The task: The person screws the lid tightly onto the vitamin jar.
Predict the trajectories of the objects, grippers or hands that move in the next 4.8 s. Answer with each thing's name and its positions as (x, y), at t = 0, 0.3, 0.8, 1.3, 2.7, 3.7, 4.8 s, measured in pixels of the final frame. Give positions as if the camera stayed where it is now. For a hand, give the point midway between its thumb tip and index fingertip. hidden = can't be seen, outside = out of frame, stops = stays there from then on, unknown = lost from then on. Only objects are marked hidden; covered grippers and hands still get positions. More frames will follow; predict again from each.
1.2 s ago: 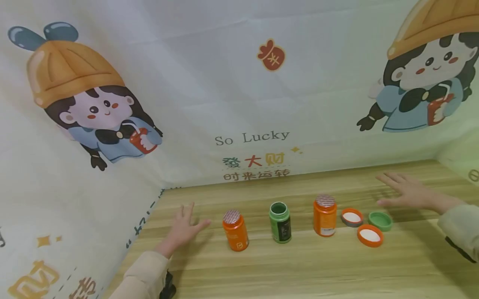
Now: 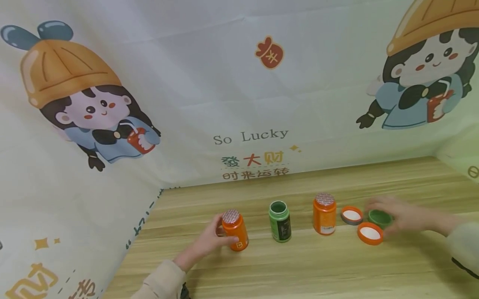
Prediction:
orange vitamin jar: (236, 233) (236, 232) (236, 232) (236, 232) (241, 235) (266, 254) (268, 254)
orange lid: (370, 233) (370, 233) (370, 235) (369, 231) (297, 187) (278, 230) (265, 235)
left hand: (230, 220) (232, 220) (232, 221) (232, 222) (238, 225) (261, 241) (264, 240)
right hand: (357, 218) (354, 227) (352, 229) (352, 224) (283, 186) (266, 227) (252, 236)

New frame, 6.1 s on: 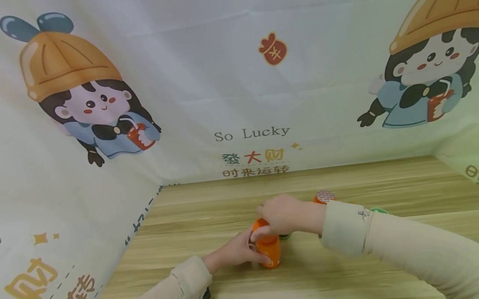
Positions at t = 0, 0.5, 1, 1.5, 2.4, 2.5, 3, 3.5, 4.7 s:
right hand: (252, 224) (255, 232) (252, 227) (251, 222) (259, 223) (260, 223) (262, 225) (259, 219) (257, 221)

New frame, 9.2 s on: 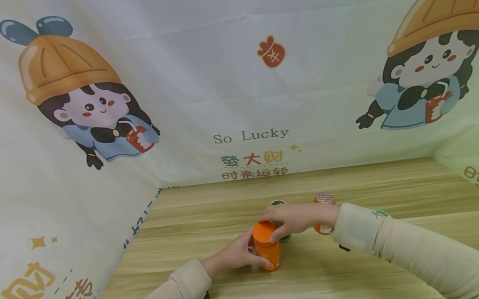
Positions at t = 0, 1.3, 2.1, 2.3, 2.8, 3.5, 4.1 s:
orange vitamin jar: (268, 253) (268, 254) (253, 243) (244, 238) (236, 237) stops
orange lid: (264, 233) (263, 233) (248, 225) (241, 220) (230, 219) stops
left hand: (263, 237) (264, 238) (248, 230) (241, 226) (232, 225) (239, 191) (266, 204)
right hand: (257, 227) (258, 230) (295, 192) (316, 182) (355, 197) (364, 210) (358, 213)

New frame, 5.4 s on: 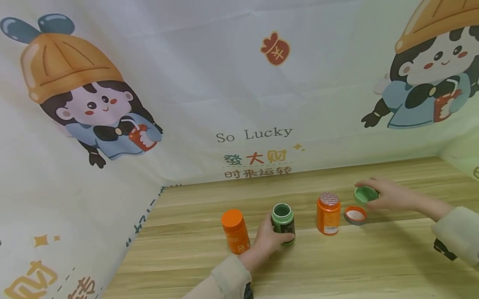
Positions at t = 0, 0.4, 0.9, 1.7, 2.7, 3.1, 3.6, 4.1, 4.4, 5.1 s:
green lid: (366, 195) (324, 198) (299, 213) (282, 215) (278, 210) (278, 210) (282, 211) stops
right hand: (344, 194) (308, 195) (287, 208) (270, 212) (267, 208) (265, 208) (270, 211) (269, 211) (269, 210) (276, 206)

